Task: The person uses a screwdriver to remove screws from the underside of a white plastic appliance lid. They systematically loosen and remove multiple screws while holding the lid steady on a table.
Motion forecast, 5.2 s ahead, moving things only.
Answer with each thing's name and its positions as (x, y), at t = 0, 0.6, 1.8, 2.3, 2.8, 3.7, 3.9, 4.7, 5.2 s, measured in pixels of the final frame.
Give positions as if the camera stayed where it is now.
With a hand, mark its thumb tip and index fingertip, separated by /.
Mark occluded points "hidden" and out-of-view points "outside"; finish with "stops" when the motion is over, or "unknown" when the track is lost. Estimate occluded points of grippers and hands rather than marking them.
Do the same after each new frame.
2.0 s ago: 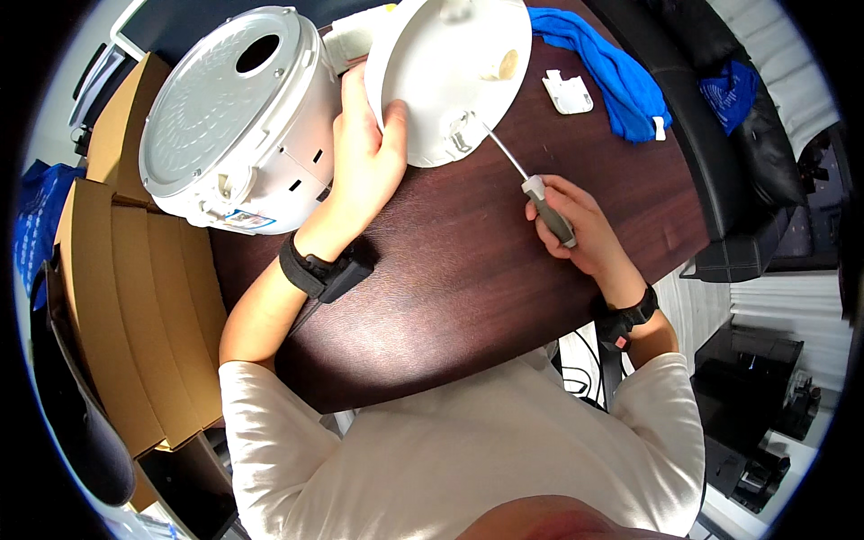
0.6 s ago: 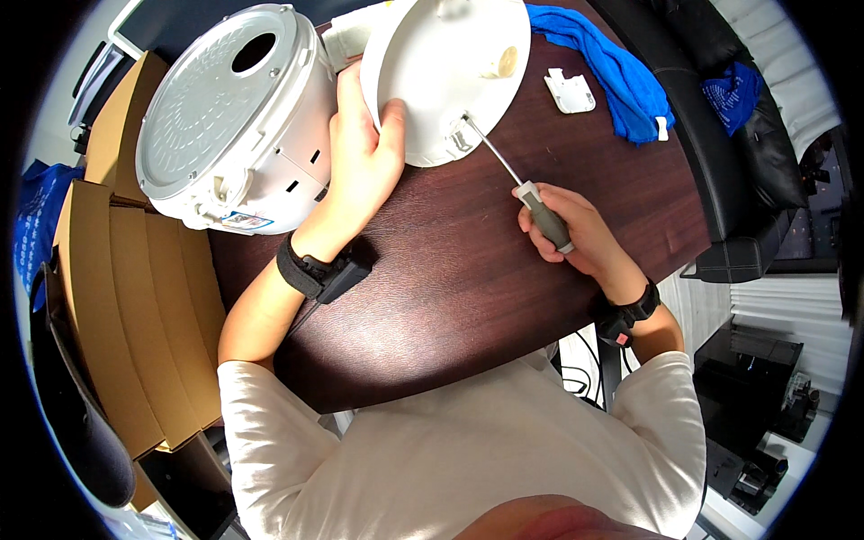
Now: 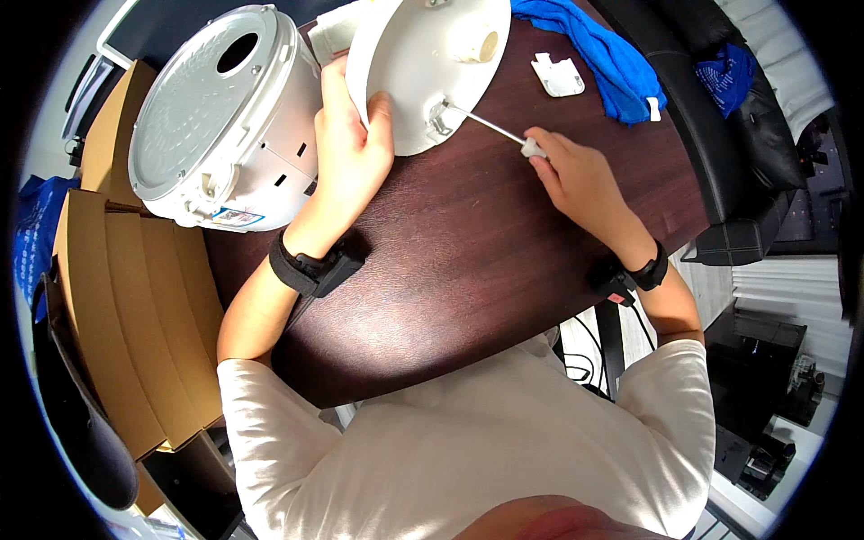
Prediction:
screwdriver with gray and white handle: (529, 146) (526, 142) (506, 128) (517, 152) (505, 156) (548, 189) (547, 188) (547, 188) (559, 160)
left hand: (379, 94)/(363, 59) (396, 82)/(368, 59) (371, 58)/(370, 32) (371, 56)/(369, 26) (373, 56)/(371, 24) (373, 67)/(374, 46) (373, 67)/(373, 46) (376, 69)/(371, 41) (378, 67)/(377, 45)
right hand: (538, 157)/(530, 137) (546, 163)/(534, 138) (525, 158)/(512, 137) (544, 147)/(522, 166) (531, 153)/(513, 174) (575, 189)/(551, 200) (574, 187)/(552, 199) (572, 187)/(550, 199) (570, 180)/(567, 152)

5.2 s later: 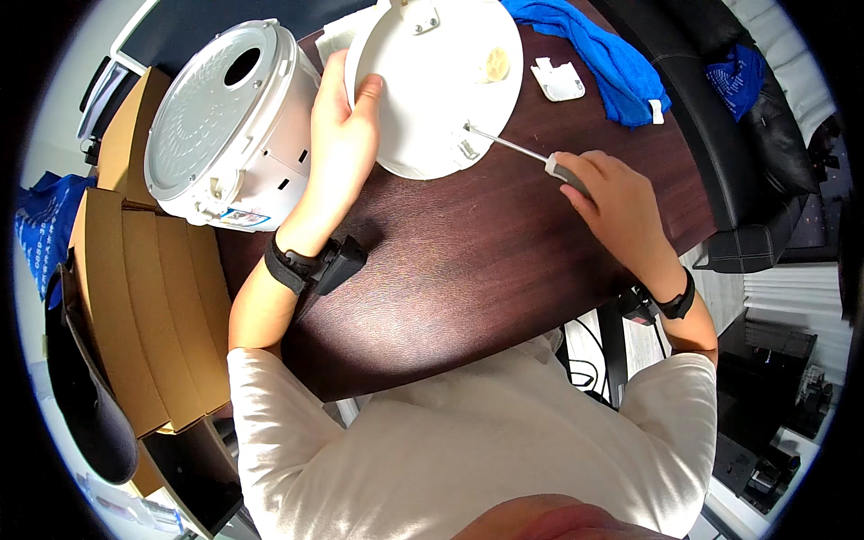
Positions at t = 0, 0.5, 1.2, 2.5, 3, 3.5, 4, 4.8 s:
screwdriver with gray and white handle: (555, 165) (546, 189) (551, 187) (551, 190) (538, 202) (546, 173) (542, 175) (541, 188)
right hand: (566, 185)/(563, 157) (571, 187)/(546, 194) (575, 185)/(550, 189) (576, 186)/(555, 201) (564, 201)/(538, 221) (555, 191)/(560, 171) (551, 191)/(551, 179) (555, 194)/(540, 206)

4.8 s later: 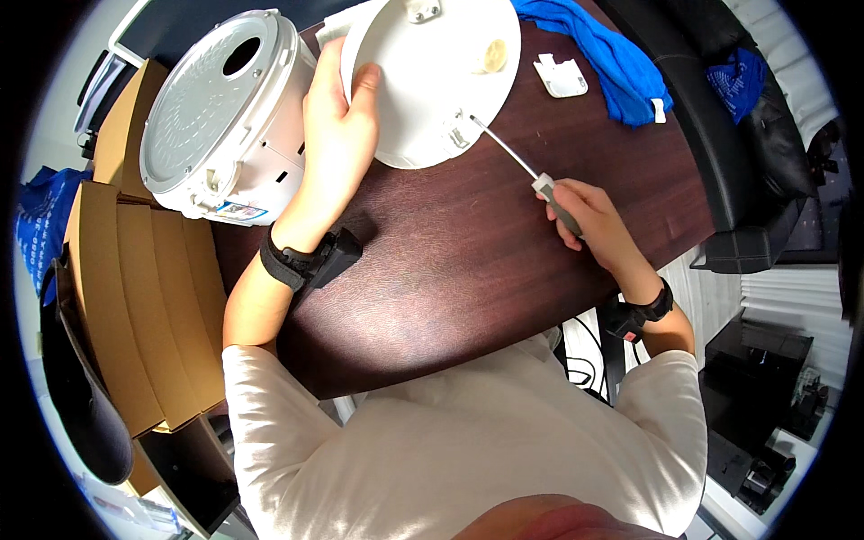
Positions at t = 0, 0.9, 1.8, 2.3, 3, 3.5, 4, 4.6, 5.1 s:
screwdriver with gray and white handle: (541, 184) (525, 188) (507, 123) (486, 110) (481, 108) (569, 72) (600, 66) stops
right hand: (556, 190)/(541, 202) (543, 189)/(522, 211) (487, 140)/(497, 144) (459, 116)/(465, 137) (457, 117)/(466, 126) (558, 82)/(565, 76) (588, 66)/(591, 67) (581, 72)/(588, 72) (587, 65)/(591, 72)

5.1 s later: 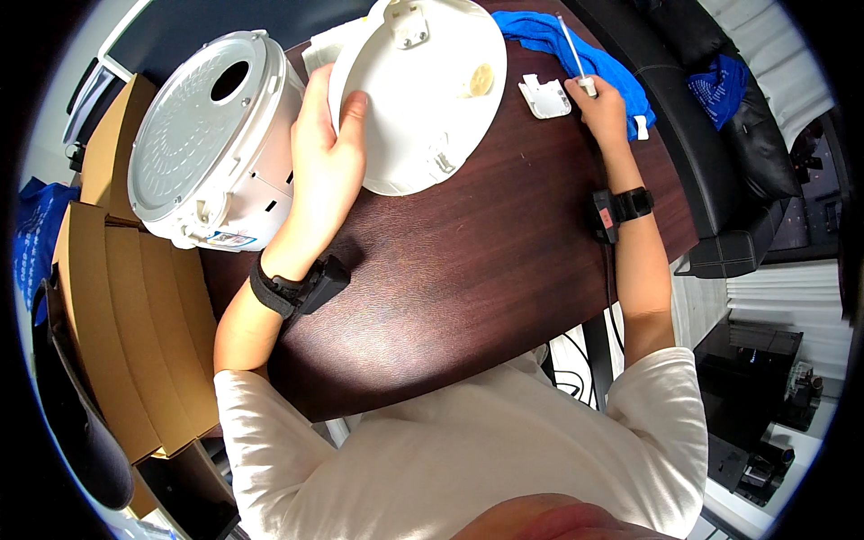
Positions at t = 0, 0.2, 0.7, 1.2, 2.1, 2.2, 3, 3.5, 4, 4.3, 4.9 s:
round white plastic appliance lid: (419, 94) (418, 94) (423, 125) (450, 206) (453, 215) (454, 215) (470, 167) (460, 152) (432, 61) (445, 49) (451, 49)
screwdriver with gray and white handle: (586, 84) (596, 77) (553, 93) (577, 135) (550, 217) (557, 213) (573, 190) (549, 197) (526, 147) (524, 157) (524, 159)
left hand: (359, 95)/(354, 67) (361, 95)/(356, 67) (373, 106)/(374, 69) (417, 150)/(416, 129) (379, 170)/(382, 141) (374, 177)/(371, 151) (399, 151)/(387, 125) (403, 155)/(401, 141) (373, 47)/(375, 35) (394, 30)/(398, 20) (406, 18)/(404, 13)
right hand: (571, 83)/(574, 90) (582, 78)/(579, 86) (558, 114)/(560, 89) (595, 157)/(589, 128) (567, 230)/(559, 212) (573, 227)/(564, 209) (587, 210)/(583, 192) (564, 211)/(556, 197) (536, 174)/(529, 157) (530, 179)/(527, 163) (529, 183)/(527, 166)

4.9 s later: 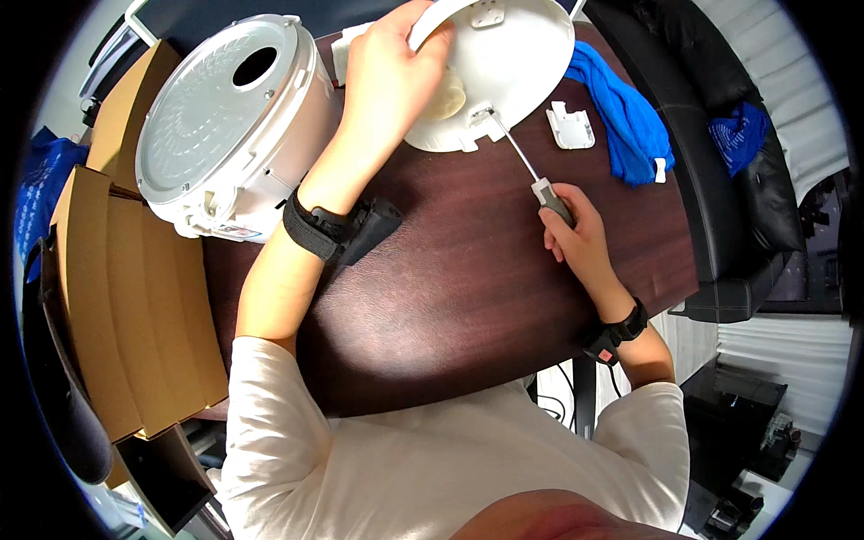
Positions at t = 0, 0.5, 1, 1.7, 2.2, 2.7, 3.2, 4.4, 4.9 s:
round white plastic appliance lid: (489, 67) (482, 69) (472, 68) (475, 69) (472, 69) (470, 69) (473, 68) (471, 81) (470, 80)
screwdriver with gray and white handle: (541, 188) (530, 190) (538, 182) (558, 165) (563, 155) (564, 149) (550, 162) (549, 182) (544, 183)
left hand: (449, 29)/(446, 22) (450, 29)/(444, 25) (441, 28)/(434, 23) (439, 27)/(432, 23) (436, 26)/(427, 22) stops
right hand: (543, 213)/(544, 195) (527, 216)/(538, 203) (546, 190)/(546, 190) (583, 176)/(575, 164) (604, 165)/(591, 165) (594, 171)/(598, 157) (578, 178)/(576, 168) (572, 186)/(555, 207) (567, 186)/(549, 207)

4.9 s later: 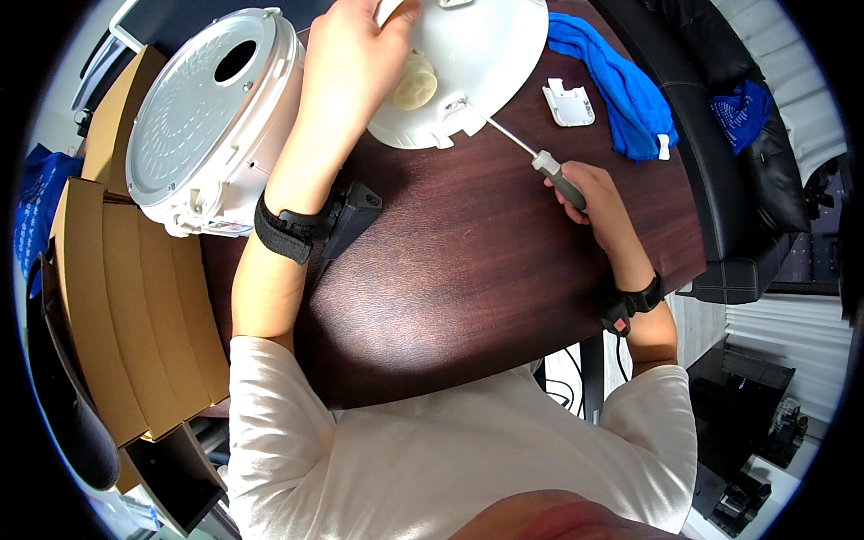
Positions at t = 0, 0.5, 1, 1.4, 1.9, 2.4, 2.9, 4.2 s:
screwdriver with gray and white handle: (543, 162) (538, 163) (542, 159) (556, 138) (552, 141) (529, 170) (526, 176) (516, 182)
right hand: (567, 164)/(550, 186) (555, 174)/(551, 178) (558, 170)/(552, 173) (568, 158)/(576, 136) (568, 157)/(570, 139) (557, 172)/(529, 196) (552, 183)/(521, 203) (533, 195)/(511, 207)

